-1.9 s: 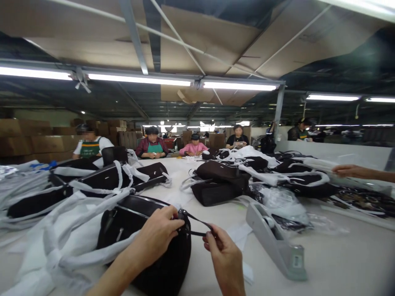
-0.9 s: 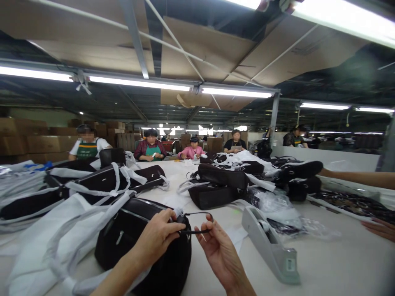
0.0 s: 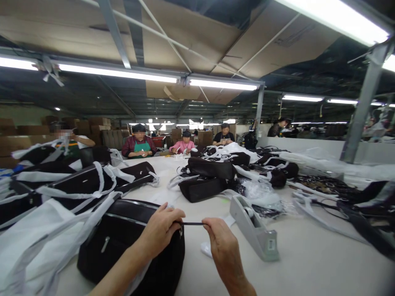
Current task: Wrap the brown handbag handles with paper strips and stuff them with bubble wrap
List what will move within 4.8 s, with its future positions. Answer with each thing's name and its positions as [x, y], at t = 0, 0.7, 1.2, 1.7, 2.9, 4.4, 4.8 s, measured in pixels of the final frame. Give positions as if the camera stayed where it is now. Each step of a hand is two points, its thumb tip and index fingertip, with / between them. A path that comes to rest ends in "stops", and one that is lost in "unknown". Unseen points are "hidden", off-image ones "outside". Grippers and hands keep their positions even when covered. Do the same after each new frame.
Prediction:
dark brown handbag with wrapped handles: [130, 247] [129, 247] [130, 232] [129, 229] [122, 230] [125, 231] [125, 230]
white paper piece: [227, 222] [227, 222] [215, 217] hidden [183, 187] hidden hidden
left hand: [177, 223]/[186, 225] [183, 222]/[188, 229] [181, 220]/[187, 226] [181, 218]/[187, 223] [173, 211]/[178, 215] stops
right hand: [204, 223]/[199, 224] [231, 235]/[226, 237] [218, 232]/[214, 232] unknown

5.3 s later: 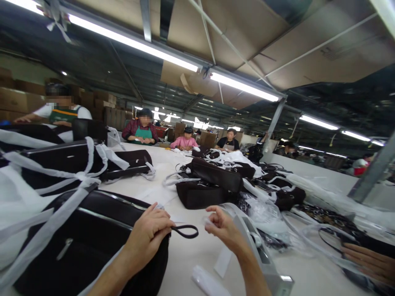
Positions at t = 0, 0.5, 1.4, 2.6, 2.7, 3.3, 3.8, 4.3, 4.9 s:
dark brown handbag with wrapped handles: [96, 243] [95, 242] [95, 244] [96, 238] [95, 238] [96, 231] [95, 233] stops
small white paper sleeve: [208, 220] [205, 221] [205, 231] hidden hidden [207, 218] [207, 219] [206, 219] [204, 216]
left hand: [170, 227]/[176, 233] [170, 227]/[176, 233] [169, 226]/[176, 233] [184, 230]/[191, 235] [187, 226]/[191, 240] [184, 220]/[185, 234] [184, 222]/[185, 235] stops
right hand: [207, 226]/[205, 221] [203, 222]/[206, 228] [206, 231]/[201, 230] [195, 227]/[190, 234] [196, 228]/[191, 229] [209, 220]/[208, 227] [209, 220]/[204, 223] [209, 220]/[205, 221] [209, 221]/[202, 224]

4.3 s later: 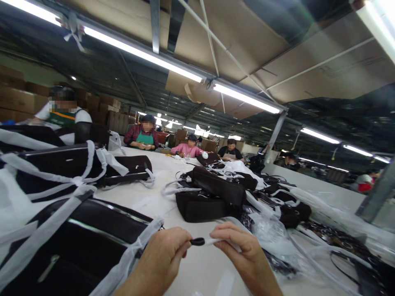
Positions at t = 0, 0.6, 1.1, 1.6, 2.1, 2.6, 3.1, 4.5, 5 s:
dark brown handbag with wrapped handles: [85, 251] [85, 251] [89, 254] [88, 255] [87, 258] [87, 259] [78, 256] hidden hidden
small white paper sleeve: [212, 241] [210, 236] [210, 252] [204, 252] [203, 255] [203, 259] [186, 255] hidden hidden
left hand: [184, 242]/[186, 258] [185, 242]/[185, 258] [186, 246]/[185, 262] [185, 250]/[189, 264] [183, 248]/[187, 263] [152, 263]/[176, 243] [155, 256]/[173, 241] unknown
right hand: [214, 240]/[209, 240] [213, 240]/[206, 244] [212, 251]/[208, 268] [205, 253]/[200, 265] [196, 251]/[191, 256] [198, 256]/[198, 264] [184, 259]/[180, 262] unknown

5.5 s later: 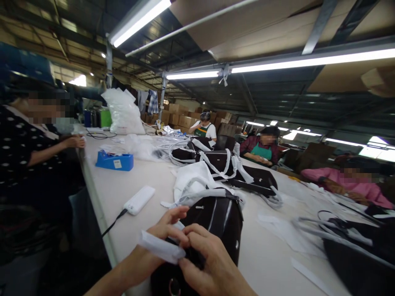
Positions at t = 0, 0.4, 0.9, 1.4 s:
small white paper sleeve: [162, 247] [157, 238] [163, 247] [159, 244]
left hand: [180, 256]/[183, 250] [170, 255]/[172, 249] [171, 256]/[177, 253] [166, 256]/[169, 253]
right hand: [185, 263]/[176, 259] [179, 261]/[172, 254] [182, 262]/[173, 256] [179, 252]/[174, 258]

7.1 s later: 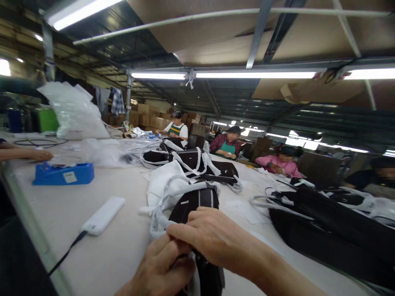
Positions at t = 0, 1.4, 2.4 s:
dark brown handbag with wrapped handles: [193, 234] [198, 261] [199, 258]
right hand: [182, 242]/[179, 243] outside [214, 250]/[206, 267]

